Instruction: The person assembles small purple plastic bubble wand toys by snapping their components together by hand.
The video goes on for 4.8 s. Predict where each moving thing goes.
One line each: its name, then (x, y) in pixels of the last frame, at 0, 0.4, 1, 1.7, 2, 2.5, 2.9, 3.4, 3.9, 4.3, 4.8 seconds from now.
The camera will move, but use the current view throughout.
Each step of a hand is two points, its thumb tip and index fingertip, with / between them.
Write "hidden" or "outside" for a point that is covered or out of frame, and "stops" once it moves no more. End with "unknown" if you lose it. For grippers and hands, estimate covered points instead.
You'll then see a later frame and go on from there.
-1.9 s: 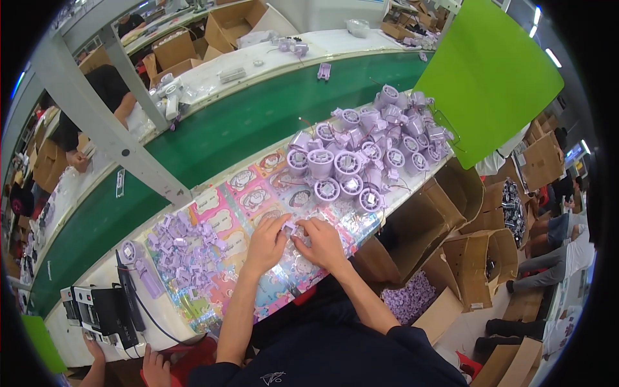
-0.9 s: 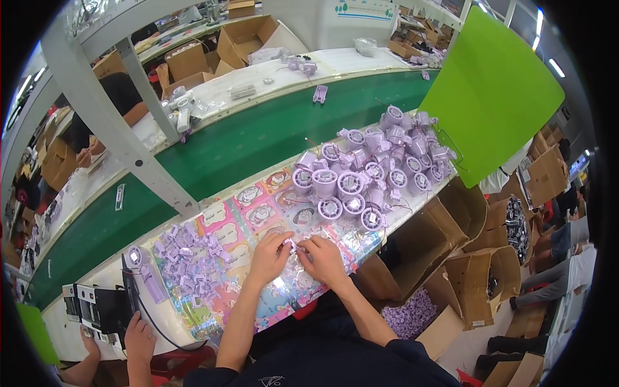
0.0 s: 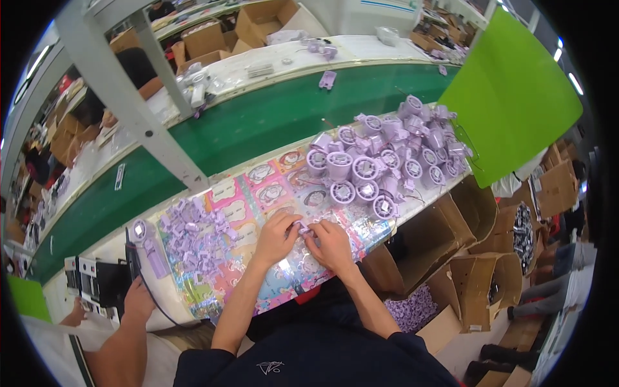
small purple plastic clip: (303, 228) (296, 222) (298, 227) (295, 224) (295, 223) (301, 230) (304, 228) (305, 230) (304, 227) (305, 223) (273, 224)
purple wand handle shell: (328, 79) (328, 79) (328, 79) (328, 79) (328, 79) (328, 79) (328, 79) (284, 87) (287, 93) (290, 147) (267, 216)
left hand: (297, 226)/(299, 218) (294, 223)/(295, 215) (295, 226)/(297, 218) (292, 225)/(293, 217) (291, 224)/(292, 216) (296, 226)/(294, 221) (293, 197)/(292, 194) (279, 116)/(277, 105) (276, 112)/(276, 106) (275, 178)/(277, 170) (290, 245)/(288, 228)

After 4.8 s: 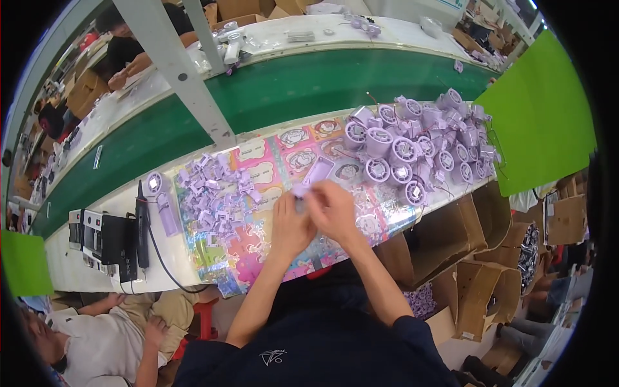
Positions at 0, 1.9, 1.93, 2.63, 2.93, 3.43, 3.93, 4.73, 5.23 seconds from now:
purple wand handle shell: (315, 176) (341, 215) (341, 217) (341, 236) (340, 230) (282, 127) (268, 102) (231, 120) (231, 120)
round purple wand head with wires: (403, 150) (368, 237) (369, 236) (358, 238) (357, 234) (300, 97) (265, 78) (235, 92) (235, 92)
left hand: (312, 216)/(313, 197) (305, 204)/(320, 184) (307, 214)/(320, 191) (327, 249)/(334, 227) (331, 239)/(333, 223) (289, 120)/(286, 118) (262, 93)/(250, 88) (296, 215)/(294, 198) (294, 215)/(292, 202)
right hand: (307, 196)/(311, 188) (354, 246)/(360, 219) (355, 245)/(359, 219) (356, 247)/(345, 227) (353, 239)/(343, 221) (332, 210)/(333, 203) (332, 212)/(333, 206) (337, 207)/(337, 204) (339, 203)/(341, 200)

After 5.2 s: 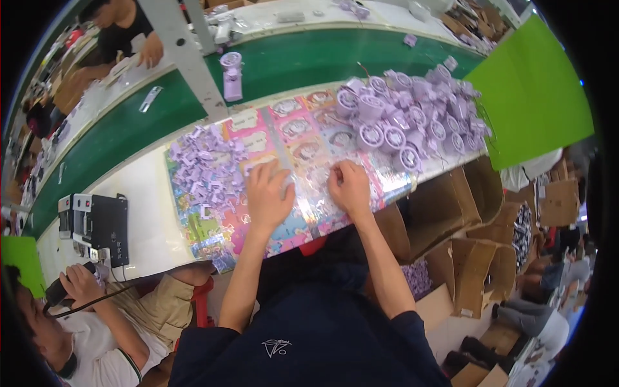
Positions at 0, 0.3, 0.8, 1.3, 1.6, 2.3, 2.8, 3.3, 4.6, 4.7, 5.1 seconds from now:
left hand: (289, 186)/(286, 173) (287, 189)/(285, 182) (296, 194)/(294, 186) (308, 178)/(306, 175) (307, 177)/(305, 175) (305, 178)/(304, 174) (305, 177)/(304, 174) (304, 176)/(303, 174) (303, 175)/(302, 174) (302, 175)/(301, 173) (286, 169)/(283, 168)
right hand: (334, 173)/(336, 170) (334, 174)/(336, 172) (335, 178)/(335, 175) (333, 179)/(333, 175) (333, 179)/(333, 175) (332, 179)/(332, 176) (331, 178)/(332, 175) (331, 179)/(332, 176) (359, 151)/(374, 139) (368, 119)/(392, 105) (359, 113)/(383, 96)

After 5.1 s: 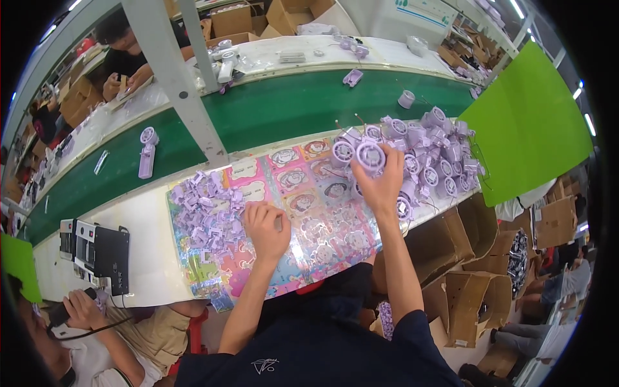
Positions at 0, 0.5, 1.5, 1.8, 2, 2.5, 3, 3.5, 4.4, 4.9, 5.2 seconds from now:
round purple wand head with wires: (370, 156) (327, 216) (325, 222) (326, 221) (325, 221) (321, 223) (322, 227) (323, 222) (324, 234) (343, 235) (338, 238)
purple wand handle shell: (353, 77) (353, 77) (353, 77) (353, 77) (353, 77) (353, 77) (353, 77) (328, 78) (298, 186) (314, 228) (311, 232)
right hand: (354, 164)/(378, 146) (325, 227)/(326, 200) (323, 229)/(326, 204) (322, 229)/(327, 204) (322, 229)/(327, 203) (322, 232)/(323, 203) (319, 235)/(329, 208) (320, 231)/(329, 205) (319, 244)/(326, 216) (342, 245)/(338, 217) (339, 248)/(336, 220)

